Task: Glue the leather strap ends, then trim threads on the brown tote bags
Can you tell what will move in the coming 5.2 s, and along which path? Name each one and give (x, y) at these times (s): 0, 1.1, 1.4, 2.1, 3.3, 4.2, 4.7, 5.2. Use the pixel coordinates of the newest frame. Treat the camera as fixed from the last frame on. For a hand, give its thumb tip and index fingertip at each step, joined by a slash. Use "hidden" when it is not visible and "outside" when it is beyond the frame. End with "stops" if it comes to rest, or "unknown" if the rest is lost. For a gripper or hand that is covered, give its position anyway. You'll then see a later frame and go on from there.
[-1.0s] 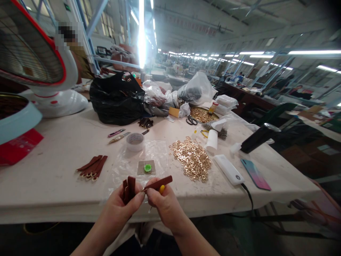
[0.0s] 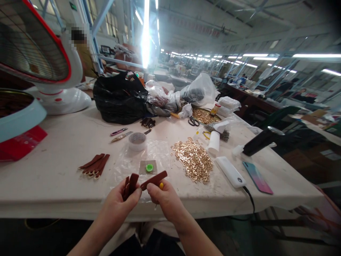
yellow-handled awl: (161, 187) (158, 184) (153, 189) (153, 189) (171, 197) (185, 173) (187, 172) (169, 184)
brown leather strap: (155, 180) (147, 177) (147, 179) (80, 165) hidden hidden hidden hidden
brown leather strap: (133, 182) (126, 183) (128, 185) hidden (132, 179) (133, 178) (130, 180) (133, 179)
brown leather strap: hidden hidden hidden hidden hidden (126, 185) (131, 174) (132, 172)
gold metal ring clasp: hidden hidden hidden hidden hidden hidden (175, 172) (158, 183)
left hand: (145, 189)/(140, 190) (138, 186)/(136, 190) (139, 189)/(135, 191) unknown
right hand: (146, 187)/(147, 189) (146, 180)/(144, 185) (138, 190)/(138, 191) (135, 189)/(138, 190) (160, 193)/(158, 199) (186, 174)/(184, 173) (176, 174)/(178, 175) (161, 181)/(160, 186)

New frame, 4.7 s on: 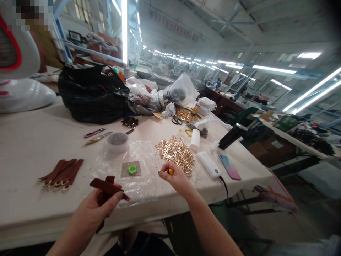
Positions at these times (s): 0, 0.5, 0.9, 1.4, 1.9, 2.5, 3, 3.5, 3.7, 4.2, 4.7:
yellow-handled awl: (170, 171) (152, 186) (151, 189) (150, 196) (148, 196) (144, 202) (144, 197) (143, 201) (145, 199) (146, 195) (145, 192)
brown leather strap: (108, 188) (112, 186) (111, 186) (118, 197) (118, 200) (117, 190) (112, 186) (122, 182) (131, 181) (138, 183) (140, 177)
brown leather strap: (110, 181) (111, 178) (111, 177) hidden hidden (120, 183) (118, 181) (116, 196) (120, 194) (124, 200) (121, 195)
gold metal ring clasp: (159, 172) (140, 186) (137, 189) (133, 190) (132, 191) (133, 192) (130, 191) (129, 199) (129, 202) hidden hidden
left hand: (124, 191)/(120, 191) (129, 183)/(125, 184) (130, 185)/(124, 189) (127, 194)/(125, 192) (126, 195)/(125, 195) (132, 191)/(130, 193) (130, 190)/(125, 196) (129, 193)/(129, 196) (128, 199)/(130, 198) (131, 202)/(133, 201) (130, 197)/(131, 198)
right hand: (160, 174)/(162, 175) (143, 184)/(143, 188) (138, 186)/(141, 191) (134, 193)/(130, 193) (134, 192)/(131, 195) (134, 197)/(131, 199) (131, 196)/(134, 204) (128, 198)/(129, 204) (129, 199)/(134, 203) (131, 196)/(135, 195) (133, 188)/(130, 192)

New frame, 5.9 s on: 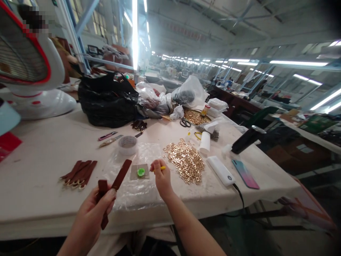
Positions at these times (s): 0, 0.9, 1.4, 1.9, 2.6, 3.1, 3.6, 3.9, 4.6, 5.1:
yellow-handled awl: (159, 169) (151, 169) (159, 176) (167, 183) (148, 194) (146, 196) (149, 190) (142, 199) (149, 192) (167, 158)
brown leather strap: (121, 176) (119, 177) (132, 176) (134, 177) (139, 180) (139, 182) (82, 168) (74, 173) hidden hidden
brown leather strap: (103, 189) (99, 191) (115, 189) (114, 190) (119, 190) (122, 191) (65, 176) (54, 180) (137, 210) (123, 188)
left hand: (117, 188)/(111, 189) (112, 190)/(108, 192) (126, 189)/(125, 195) (127, 191)/(124, 194) (132, 194)/(130, 194) (132, 195)/(132, 193) (83, 178)/(79, 181) (65, 178)/(58, 186) (136, 224)/(136, 233) (134, 199)/(135, 199)
right hand: (157, 160)/(153, 168) (148, 162)/(146, 169) (171, 161)/(161, 173) (184, 169)/(170, 179) (134, 190)/(132, 197) (130, 198)/(132, 198) (134, 189)/(134, 189) (125, 201)/(128, 203) (137, 191)/(141, 196) (170, 158)/(166, 158)

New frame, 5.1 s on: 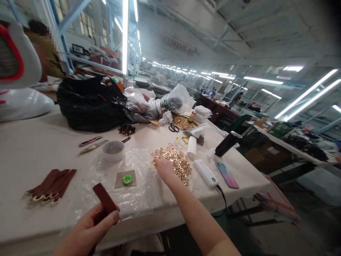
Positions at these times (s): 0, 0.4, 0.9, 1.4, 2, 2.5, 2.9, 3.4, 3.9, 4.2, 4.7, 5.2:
yellow-handled awl: (155, 164) (153, 161) (147, 187) (139, 196) (142, 195) (138, 205) (136, 213) (137, 212) (138, 212) (130, 213) (135, 221) (138, 211)
brown leather strap: (106, 199) (99, 203) (89, 193) (97, 205) (114, 213) (96, 211) (100, 211) (100, 209) (101, 207) (105, 219) (106, 202) (122, 204)
brown leather strap: hidden hidden (97, 222) hidden hidden hidden hidden hidden hidden hidden (92, 252) (99, 237)
gold metal ring clasp: hidden hidden (130, 190) (122, 200) (125, 198) (122, 203) (122, 209) hidden hidden hidden hidden hidden
left hand: (119, 209)/(119, 210) (117, 208)/(114, 213) (115, 189)/(114, 193) (118, 200)/(118, 201) (118, 213)/(127, 205) (119, 205)/(119, 207) (122, 210)/(117, 215) unknown
right hand: (158, 164)/(155, 164) (153, 162)/(153, 160) (130, 192)/(137, 191) (121, 199)/(119, 202) (126, 195)/(123, 203) (124, 206)/(122, 210) (123, 210)/(124, 218) unknown

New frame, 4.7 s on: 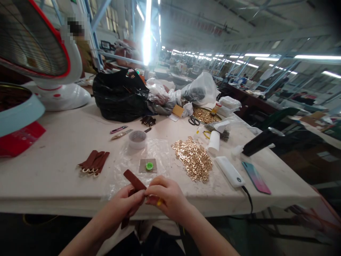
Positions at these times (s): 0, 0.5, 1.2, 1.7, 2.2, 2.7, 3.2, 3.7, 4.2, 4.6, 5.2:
yellow-handled awl: (159, 203) (161, 194) (161, 189) (165, 185) (165, 163) (167, 161) (172, 173) (176, 181) (158, 184) (153, 191) (139, 191)
brown leather strap: (135, 181) (147, 185) (157, 175) (153, 176) (136, 169) (134, 170) (142, 169) (144, 173) (149, 176) (147, 177) (136, 177)
brown leather strap: (126, 219) (131, 209) (136, 197) (134, 191) (122, 205) (118, 202) (123, 210) (125, 212) (127, 193) (125, 194) (113, 196)
left hand: (148, 189)/(145, 196) (149, 198)/(151, 196) (150, 191)/(152, 192) (148, 187)/(145, 192) (132, 178)/(129, 186) (129, 178)/(127, 186) (139, 181)/(138, 190) (139, 184)/(135, 193) (142, 188)/(138, 194) (139, 190)/(135, 194) (124, 188)/(124, 186)
right hand: (147, 201)/(143, 198) (150, 194)/(152, 190) (151, 183)/(151, 186) (158, 176)/(153, 184) (163, 155)/(160, 161) (163, 153)/(160, 160) (182, 159)/(170, 170) (174, 168)/(166, 172) (145, 181)/(145, 187) (139, 192)/(139, 193) (121, 192)/(126, 192)

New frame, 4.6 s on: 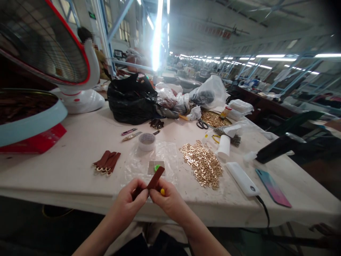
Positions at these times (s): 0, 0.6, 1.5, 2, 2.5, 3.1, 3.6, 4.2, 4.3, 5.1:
yellow-handled awl: (163, 192) (149, 191) (154, 201) (176, 178) (183, 162) (177, 185) (176, 187) (173, 184) (174, 184) (171, 189)
brown leather strap: (156, 178) (145, 177) (104, 158) stops
brown leather strap: (136, 193) (125, 194) (133, 194) (138, 191) (134, 192) (141, 180) (137, 193) (140, 199) (140, 200) (147, 205)
gold metal ring clasp: hidden hidden hidden hidden hidden (166, 178) (160, 182) stops
left hand: (149, 190)/(146, 194) (135, 188)/(135, 185) (123, 175)/(131, 180) (145, 193)/(143, 195) (141, 191)/(140, 190) (152, 183)/(148, 181) (150, 188)/(148, 189) (150, 193)/(155, 192) (150, 193)/(157, 193) (151, 195)/(160, 189)
right hand: (150, 193)/(150, 193) (133, 191)/(137, 192) (140, 201)/(144, 206) (171, 175)/(170, 175) (188, 161)/(184, 159) (168, 180)/(166, 179) (164, 180)/(163, 188) (160, 182)/(162, 190) (161, 182)/(163, 183) (159, 186)/(159, 191)

